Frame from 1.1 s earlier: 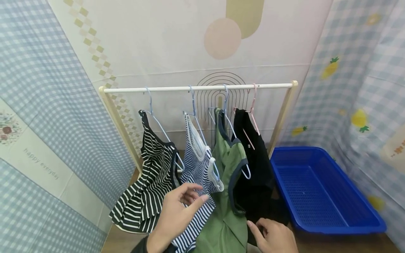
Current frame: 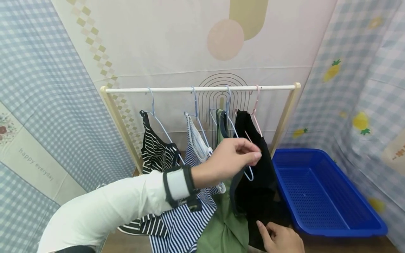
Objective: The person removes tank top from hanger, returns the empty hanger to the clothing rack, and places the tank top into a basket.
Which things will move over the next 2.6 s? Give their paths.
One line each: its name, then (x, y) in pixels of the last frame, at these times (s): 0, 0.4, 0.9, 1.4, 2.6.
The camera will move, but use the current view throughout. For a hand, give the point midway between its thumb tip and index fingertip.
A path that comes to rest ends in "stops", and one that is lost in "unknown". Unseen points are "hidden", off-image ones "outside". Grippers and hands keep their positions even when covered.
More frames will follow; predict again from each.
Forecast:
black tank top: (261, 181) (261, 181) (262, 179) (261, 179) (270, 173)
pink hanger: (256, 122) (256, 121) (257, 121) (258, 122) (268, 111)
left hand: (261, 155) (267, 135) (265, 131) (264, 128) (276, 113)
right hand: (264, 230) (265, 228) (266, 228) (264, 227) (270, 224)

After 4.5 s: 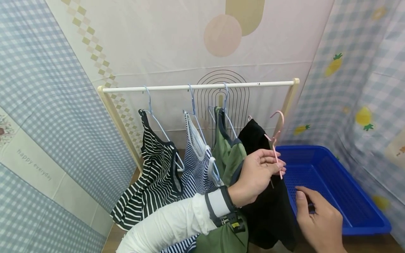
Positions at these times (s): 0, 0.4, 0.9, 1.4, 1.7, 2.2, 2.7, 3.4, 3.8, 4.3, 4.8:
black tank top: (270, 200) (269, 199) (268, 199) (268, 199) (266, 200) (264, 198) (262, 197) (263, 192) (261, 191) (258, 192) (258, 191)
pink hanger: (276, 155) (275, 155) (274, 155) (274, 155) (273, 153) (274, 151) (272, 149) (269, 144) (267, 144) (263, 146) (264, 153)
left hand: (282, 159) (282, 159) (281, 159) (281, 158) (279, 155) (280, 151) (279, 147) (274, 139) (273, 137) (269, 135) (269, 138)
right hand: (298, 190) (284, 193) (284, 196) (283, 198) (282, 203) (285, 211) (284, 219) (277, 224) (279, 225) (281, 230) (278, 222)

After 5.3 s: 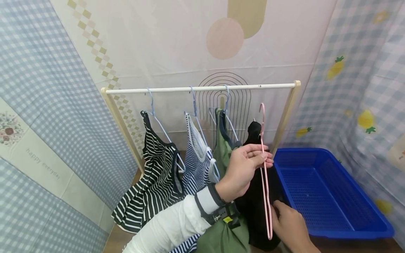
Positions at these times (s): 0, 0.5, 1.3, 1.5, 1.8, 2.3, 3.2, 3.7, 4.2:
black tank top: (256, 195) (256, 196) (254, 195) (255, 197) (259, 197) (261, 200) stops
pink hanger: (264, 162) (266, 169) (264, 169) (264, 170) (264, 171) (265, 171) (266, 172) (267, 175) (266, 176)
left hand: (271, 152) (272, 159) (271, 161) (270, 161) (270, 163) (272, 164) (272, 165) (273, 169) (273, 172)
right hand: (273, 210) (267, 209) (267, 204) (269, 189) (270, 158) (263, 147) (262, 146) (263, 142) (260, 135)

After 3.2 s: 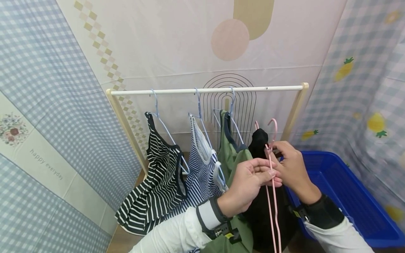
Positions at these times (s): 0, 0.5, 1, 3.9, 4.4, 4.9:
pink hanger: (272, 176) (273, 179) (272, 180) (273, 179) (271, 179) (271, 164)
left hand: (278, 169) (279, 173) (280, 176) (281, 178) (281, 178) (279, 156)
right hand: (268, 150) (269, 145) (266, 137) unknown

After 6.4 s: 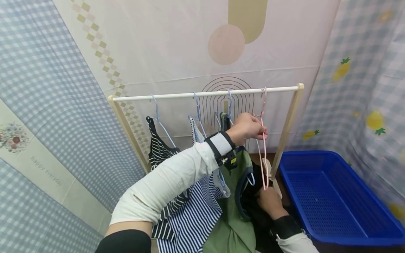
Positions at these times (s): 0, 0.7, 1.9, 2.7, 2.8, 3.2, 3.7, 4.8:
black tank top: hidden (255, 207) (256, 208) (259, 211) (259, 211) (259, 211) (263, 208) (278, 184)

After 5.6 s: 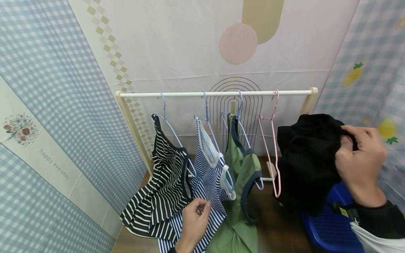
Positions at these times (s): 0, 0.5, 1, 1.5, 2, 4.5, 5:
black tank top: (310, 162) (314, 159) (337, 155) (341, 168) (335, 171) hidden (316, 205)
right hand: (346, 129) (354, 125) (383, 122) (374, 138) (366, 146) unknown

